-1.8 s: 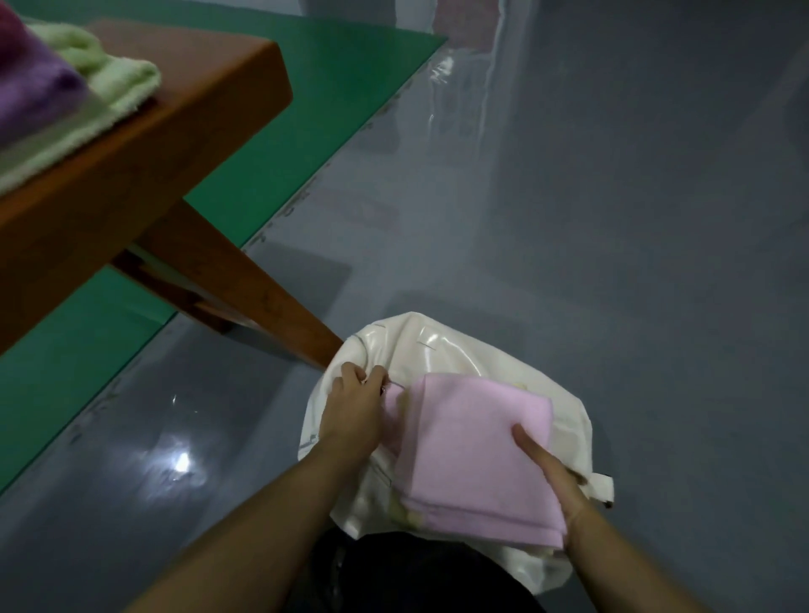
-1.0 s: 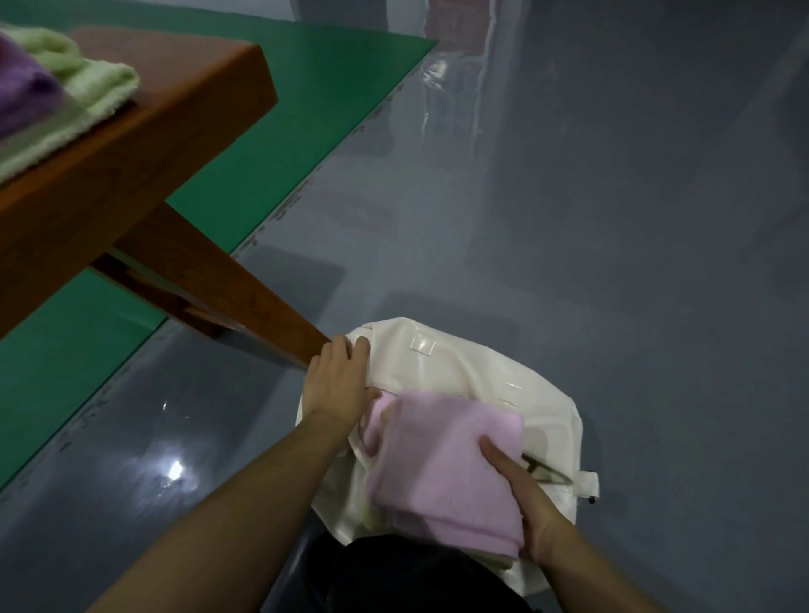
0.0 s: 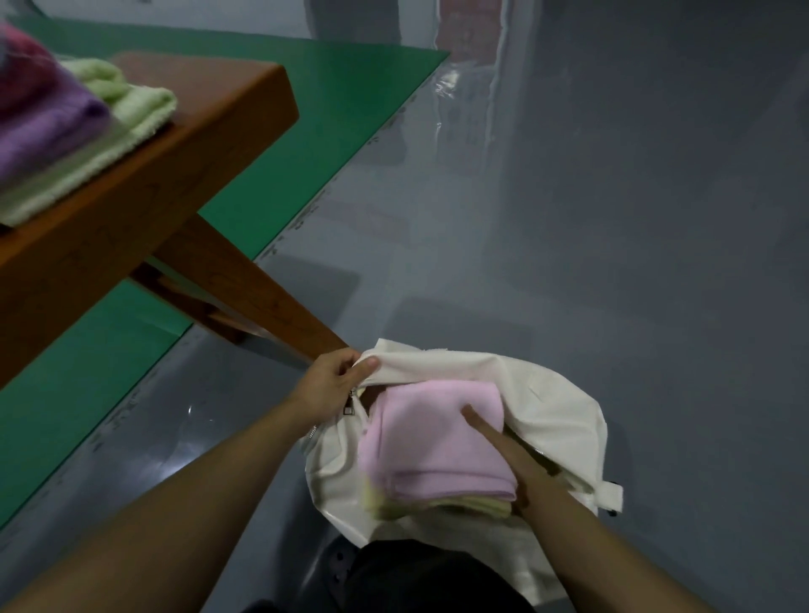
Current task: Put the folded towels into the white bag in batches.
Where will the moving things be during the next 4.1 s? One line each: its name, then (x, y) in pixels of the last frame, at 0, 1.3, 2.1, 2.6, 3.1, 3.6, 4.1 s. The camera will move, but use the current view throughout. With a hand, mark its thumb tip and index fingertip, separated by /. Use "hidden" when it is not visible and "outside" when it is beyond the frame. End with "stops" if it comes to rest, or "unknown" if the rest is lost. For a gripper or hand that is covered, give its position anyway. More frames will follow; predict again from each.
white bag: (518, 423) (456, 459) (440, 468) (437, 475) stops
pink-topped towel stack: (436, 445) (412, 428) (413, 409) stops
blue-topped towel stack: (57, 120) (57, 120) (57, 120) (57, 120) outside outside outside
left hand: (377, 358)/(360, 382) (384, 346)/(360, 374) (376, 316)/(353, 322) (229, 165)/(190, 152) outside outside outside
right hand: (461, 420)/(457, 444) (423, 409)/(440, 407) (442, 367)/(452, 357) (287, 181)/(329, 144) outside/(114, 77) outside outside/(44, 126)

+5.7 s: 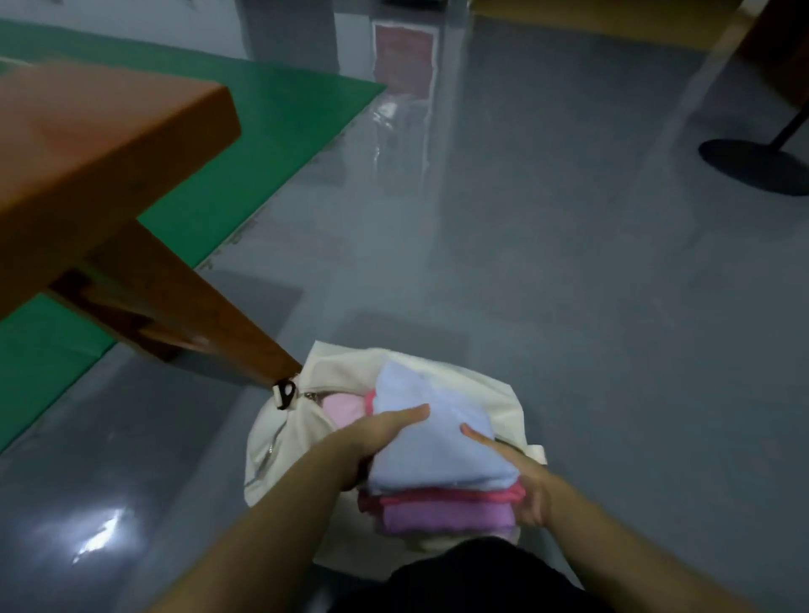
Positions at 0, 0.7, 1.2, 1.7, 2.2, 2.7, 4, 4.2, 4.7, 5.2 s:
white bag: (348, 474) (348, 474) (348, 474) (348, 474) (425, 484) (455, 469) hidden hidden hidden hidden
blue-topped towel stack: hidden hidden (445, 420) (447, 418) (457, 422) (462, 411) (452, 429) (462, 435) stops

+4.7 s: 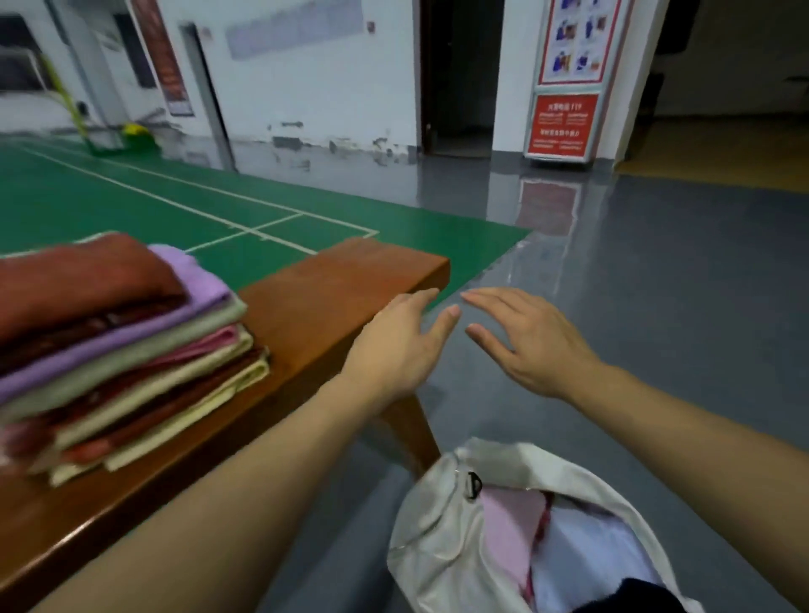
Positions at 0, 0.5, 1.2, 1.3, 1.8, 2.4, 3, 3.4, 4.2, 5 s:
orange and purple towel stack: (101, 322) (101, 322) (78, 312) (80, 312) (39, 310) outside (328, 157) (508, 320) (583, 563) (580, 536)
left hand: (459, 304)/(435, 284) outside (30, 283)/(24, 333) (34, 287)/(24, 335) (30, 302)/(6, 343) outside (122, 137)/(289, 178) (471, 298)/(469, 306) (564, 513)/(517, 509) (559, 499)/(522, 483)
right hand: (470, 324)/(464, 296) (175, 222)/(213, 264) (107, 235)/(153, 304) (100, 228)/(152, 297) (16, 261)/(98, 291) outside (371, 101)/(352, 89) (540, 308)/(518, 297) (590, 521)/(586, 512) (611, 498)/(618, 506)

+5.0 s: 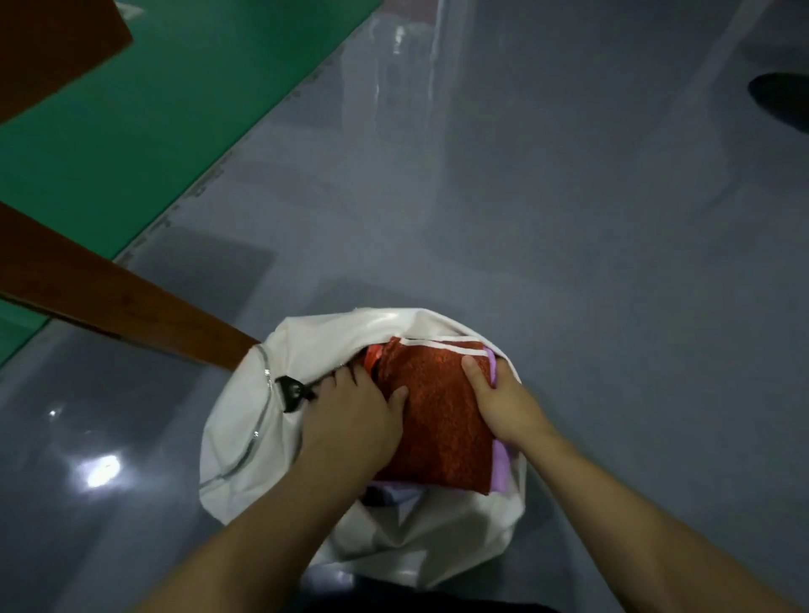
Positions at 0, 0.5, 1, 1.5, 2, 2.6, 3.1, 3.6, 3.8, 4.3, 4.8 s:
white bag: (373, 480) (391, 522) (374, 515) (371, 471) stops
orange and purple towel stack: (430, 415) (420, 414) (417, 399) (418, 398) (419, 405) (411, 408) (410, 495) stops
left hand: (401, 382)/(358, 369) (455, 429)/(458, 385) (443, 442)/(445, 414) (389, 396)/(385, 382) (375, 402)/(358, 407) (329, 373)/(342, 419) (207, 352)/(211, 317) unknown
right hand: (466, 357)/(476, 355) (499, 415)/(490, 484) (502, 387)/(458, 440) (411, 377)/(412, 352) (404, 378)/(408, 352) (370, 398)/(372, 381) (282, 330)/(302, 268) unknown

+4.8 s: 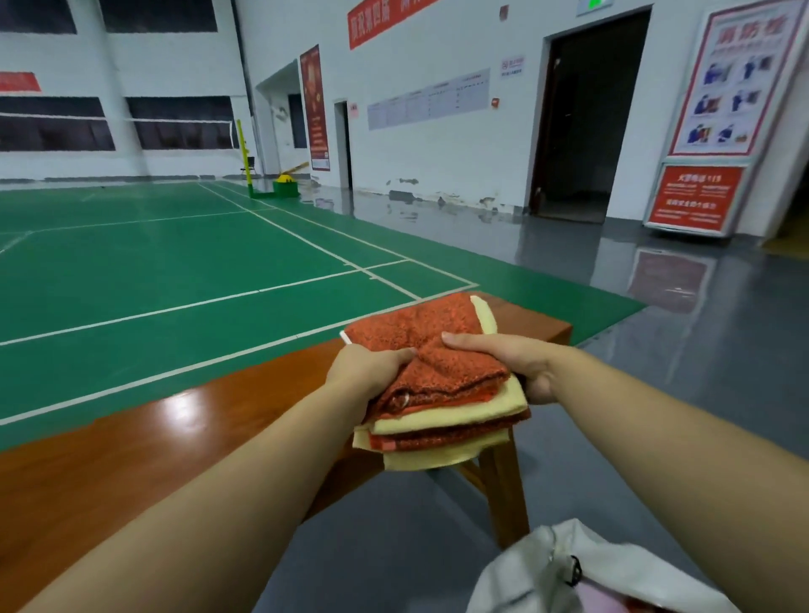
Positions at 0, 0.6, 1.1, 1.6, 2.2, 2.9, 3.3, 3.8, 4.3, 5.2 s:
white bag: (582, 575) (582, 575) (582, 575) outside outside outside outside outside outside outside
orange and yellow towel stack: (432, 377) (657, 460) (728, 584) (703, 573) outside outside outside outside outside outside
left hand: (420, 342)/(386, 362) (648, 429)/(655, 460) (643, 518)/(665, 561) (595, 568)/(557, 545) (559, 512)/(561, 534) (573, 530)/(572, 535) (612, 562)/(599, 544) (608, 541)/(586, 550) (612, 521)/(590, 529) (557, 537)/(556, 540)
right hand: (439, 346)/(440, 369) (719, 450)/(675, 450) (788, 572)/(753, 573) (763, 559)/(720, 559) outside (642, 591)/outside (648, 611)/outside (648, 612)/outside (623, 573)/(635, 590) (651, 586)/(688, 593)

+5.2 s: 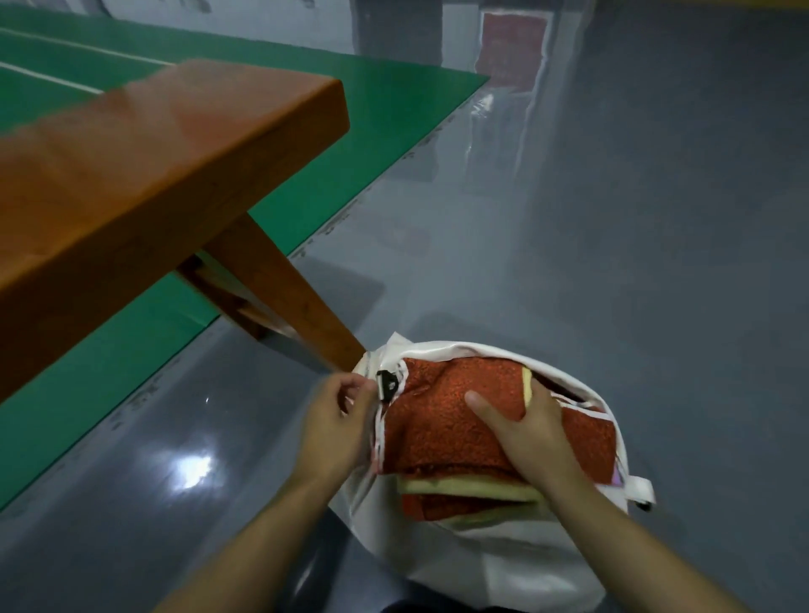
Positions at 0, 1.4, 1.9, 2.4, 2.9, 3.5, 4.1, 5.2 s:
white bag: (480, 525) (477, 499) (466, 510) (469, 508) (469, 526) (471, 521) (471, 521) (496, 499)
orange and yellow towel stack: (458, 430) (465, 402) (459, 410) (452, 420) (444, 421) (442, 430) (448, 448) (487, 411)
left hand: (369, 382)/(370, 384) (425, 454)/(429, 465) (401, 492)/(413, 496) (410, 493)/(421, 496) (393, 441)/(407, 473) (457, 407)/(436, 367) (485, 441)/(456, 389) (498, 429)/(446, 433)
right hand: (467, 393)/(507, 375) (438, 444)/(449, 381) (416, 472)/(428, 414) (451, 417)/(483, 395) (455, 416)/(473, 423) (508, 394)/(495, 387) (522, 422)/(505, 449) (585, 417)/(610, 472)

